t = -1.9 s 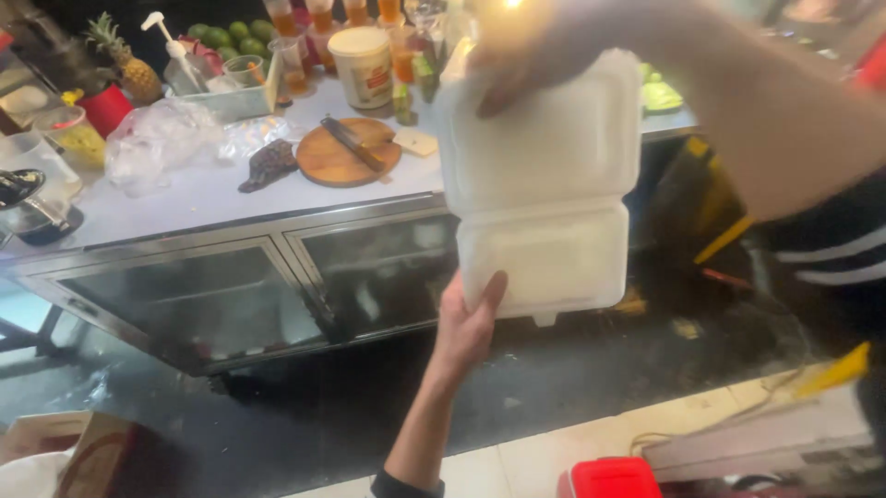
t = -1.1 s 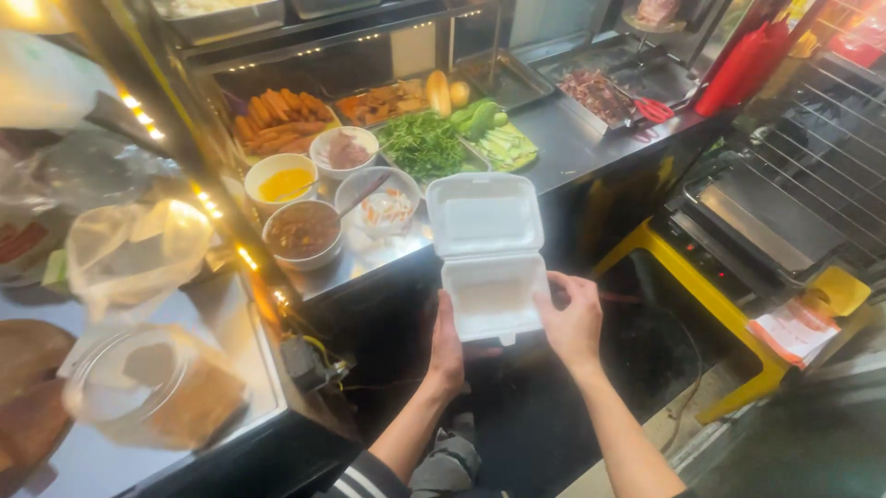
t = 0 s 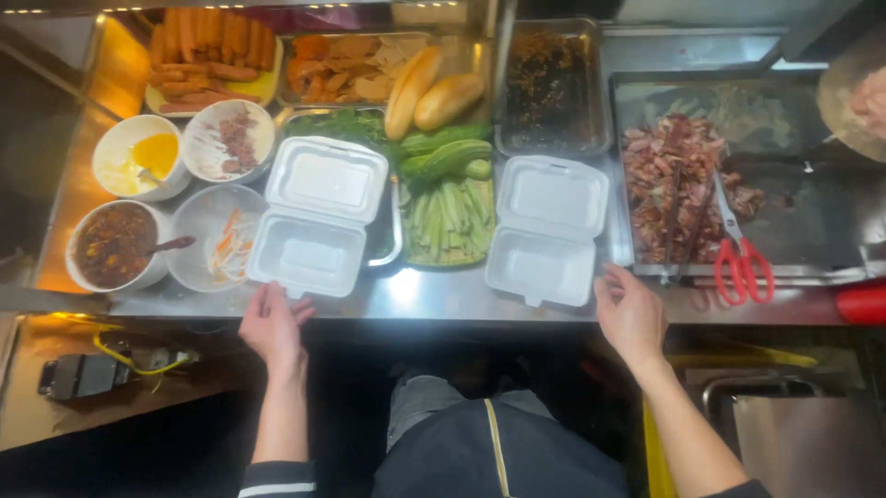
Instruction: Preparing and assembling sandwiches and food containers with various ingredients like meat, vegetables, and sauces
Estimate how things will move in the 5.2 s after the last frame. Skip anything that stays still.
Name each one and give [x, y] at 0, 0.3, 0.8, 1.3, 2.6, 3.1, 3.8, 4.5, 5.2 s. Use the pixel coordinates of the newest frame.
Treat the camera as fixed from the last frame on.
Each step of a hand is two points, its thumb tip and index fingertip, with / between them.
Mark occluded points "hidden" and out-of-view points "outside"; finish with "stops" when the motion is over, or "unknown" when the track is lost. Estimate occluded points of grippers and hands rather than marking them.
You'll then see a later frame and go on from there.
red-handled scissors: [735, 249] [719, 240] [717, 273] [630, 296] [591, 265] [604, 268] [579, 284] [407, 233] [376, 242]
cucumber sticks: hidden hidden hidden [431, 208] [543, 193] [547, 202] stops
cucumber sticks: hidden hidden hidden hidden hidden hidden hidden [348, 185] [315, 183]
left hand: [270, 283]/[259, 288] [306, 300]/[308, 303] [455, 242]/[453, 233] [430, 199]/[429, 200] [530, 192]/[525, 191] [459, 201]/[458, 196] [447, 203]/[447, 200] [341, 200]/[332, 192] [306, 185]/[310, 178]
right hand: [597, 280]/[607, 266] [724, 267]/[731, 258] [702, 310]/[727, 278] [601, 327]/[639, 302] [592, 262]/[581, 284] [602, 263]/[600, 292] [573, 289]/[574, 304] [400, 237]/[411, 261] [349, 240]/[364, 259]

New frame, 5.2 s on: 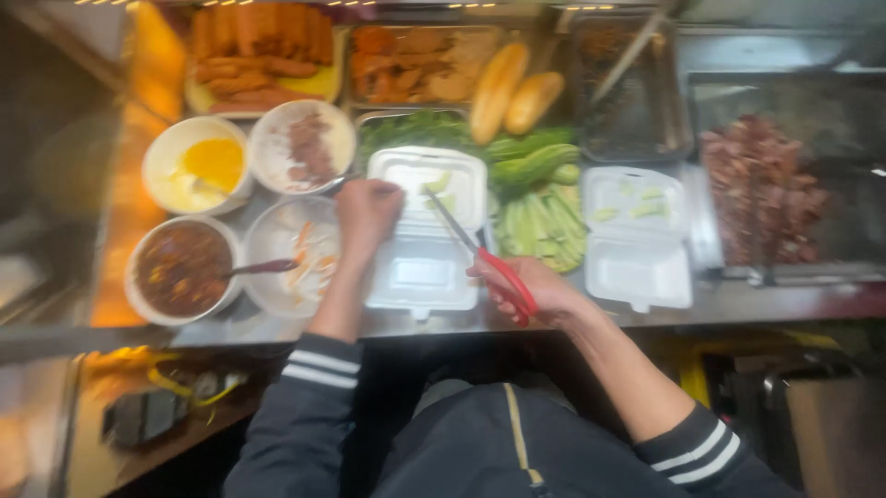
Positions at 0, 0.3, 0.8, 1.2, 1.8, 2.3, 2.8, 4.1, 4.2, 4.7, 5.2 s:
white foam clamshell box: [425, 231] [432, 231] [427, 241] [417, 240] [403, 221] [416, 246] [449, 251] [165, 252] [177, 250] [151, 343] [142, 323]
red-handled scissors: [482, 257] [804, 251] [802, 261] stops
metal tongs: [764, 228] [764, 228] [783, 222] [521, 120] [468, 157] [466, 55] [686, 204] [227, 104] [212, 147] [278, 154] [274, 166]
pale pork roll slice: hidden hidden hidden hidden [266, 176] outside stops
left hand: [396, 196]/[398, 188] [371, 198]/[358, 193] [367, 227]/[351, 216] [366, 226]/[359, 203] [355, 199]/[349, 185] [366, 224]/[360, 211] [399, 221]/[404, 215] [100, 229]/[146, 224] [109, 223]/[159, 214] [70, 324]/[130, 299] [70, 295]/[126, 274]
right hand: [478, 261]/[486, 279] [775, 249]/[793, 257] [767, 254]/[786, 271] [547, 152]/[561, 119] [494, 160]/[499, 145] [485, 86]/[495, 71] [710, 217]/[698, 207] [276, 126]/[249, 82] [265, 161]/[233, 121] [303, 171]/[310, 139] [321, 179]/[318, 160]

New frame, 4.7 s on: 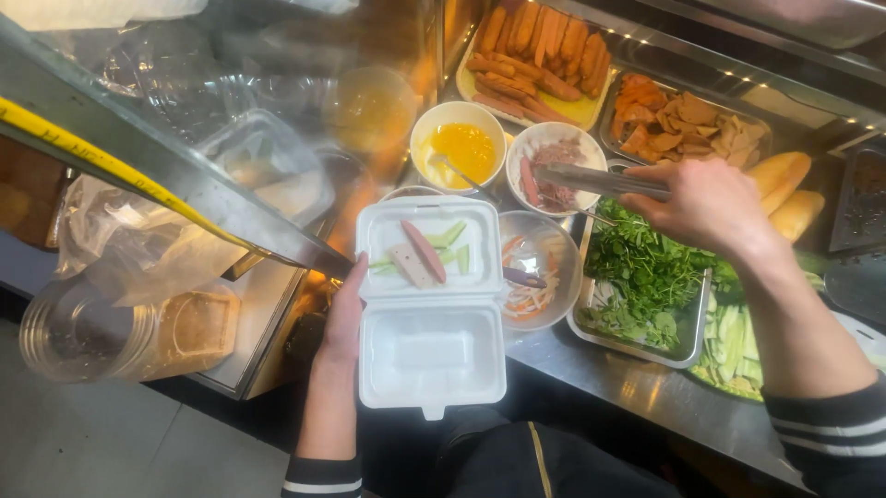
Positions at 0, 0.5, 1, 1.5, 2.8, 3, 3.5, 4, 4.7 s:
white foam clamshell box: [431, 302] [443, 283] [465, 272] [468, 276] [477, 279] [505, 282] [684, 372] [716, 375] [710, 360]
metal tongs: [602, 180] [603, 191] [554, 102] [569, 83] [623, 117] [752, 223] outside [877, 420] [796, 409]
red sausage strip: [422, 250] [422, 250] [422, 250] [422, 250] [422, 250] [422, 250] [422, 250] [422, 250] [803, 369]
orange-brown sausage strip: hidden [502, 152] [492, 221] stops
orange-brown sausage strip: hidden hidden hidden hidden [562, 76] [664, 157] [868, 362] stops
left hand: [369, 253]/[399, 246] [384, 229]/[411, 224] [398, 215]/[428, 214] [395, 217]/[433, 215] [420, 220]/[455, 216] [458, 216]/[498, 214] [670, 305]/[639, 294] [694, 335]/[656, 313] [680, 319]/[654, 300]
right hand: [619, 204]/[627, 175] [643, 222]/[637, 200] [547, 124]/[545, 108] [576, 96]/[573, 76] [646, 151]/[648, 124] [787, 258]/[794, 228] outside outside [825, 448]/[824, 415]

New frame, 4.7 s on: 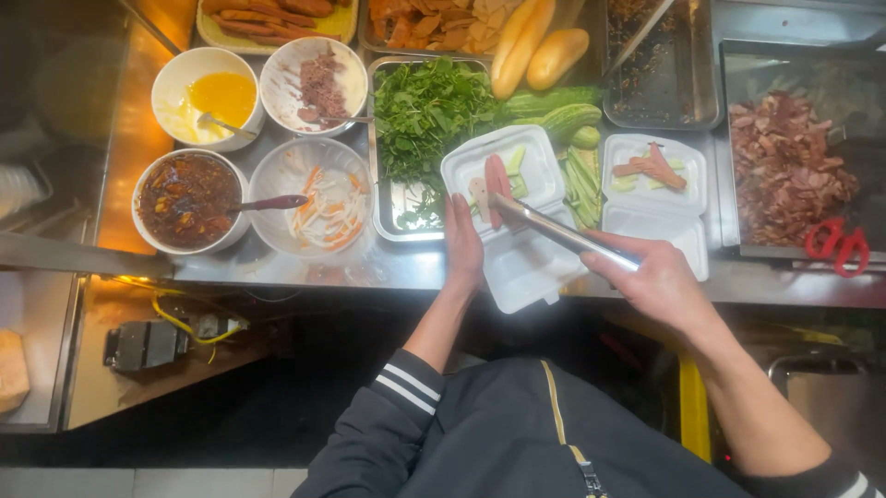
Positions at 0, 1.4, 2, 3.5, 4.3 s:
white foam clamshell box: [515, 221] [544, 213] [541, 212] [532, 215] [532, 215]
red-handled scissors: [835, 246] [835, 246] [835, 246] [818, 244] [596, 263]
metal tongs: [565, 232] [630, 253] [584, 241] [519, 259] [491, 248]
red sausage strip: [496, 187] [560, 198] [525, 194] [502, 181] [528, 174]
left hand: [454, 191]/[450, 185] [486, 168]/[494, 157] [484, 175]/[477, 162] [525, 256]/[531, 262] [496, 240]/[504, 254]
right hand: [587, 256]/[592, 228] [645, 283]/[650, 267] [595, 274]/[607, 247] [805, 251]/[838, 259] [593, 266]/[582, 284]

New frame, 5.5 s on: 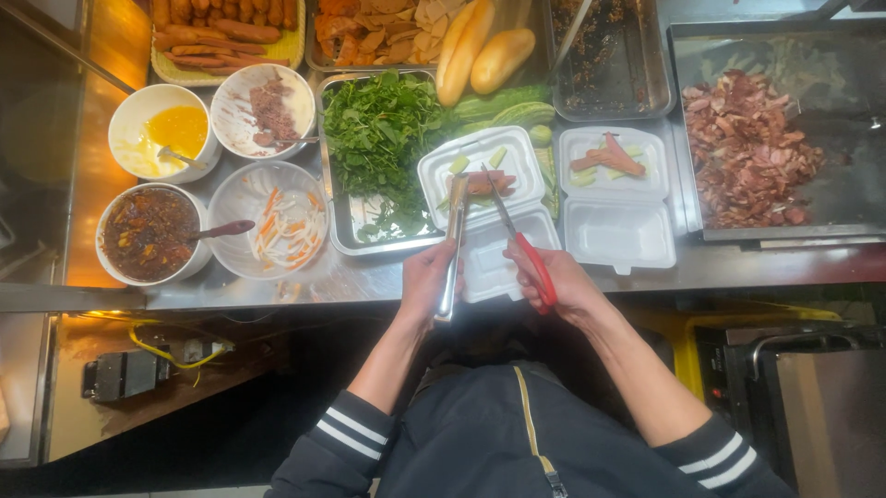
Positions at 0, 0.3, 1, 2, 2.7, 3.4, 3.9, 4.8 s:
red-handled scissors: [521, 243] [523, 273] [600, 281] [752, 163] [766, 218] [698, 213] [705, 219] [708, 216]
metal tongs: [453, 249] [449, 247] [446, 215] [626, 199] [604, 190] [623, 194] [613, 201] [620, 198]
orange-brown sausage strip: [620, 162] [620, 162] [620, 162] hidden [625, 156] [642, 163] stops
left hand: [454, 242]/[467, 251] [451, 238]/[466, 241] [458, 242]/[450, 251] [628, 191]/[629, 224] [606, 188]/[611, 199] [622, 202]/[638, 225] [618, 211]/[622, 219] [624, 207]/[630, 227]
right hand: [507, 246]/[512, 269] [520, 272]/[519, 302] [585, 266]/[579, 282] [740, 192]/[720, 175] [733, 236]/[712, 233] [659, 228]/[650, 245] [661, 233]/[652, 254] [652, 225]/[649, 248]

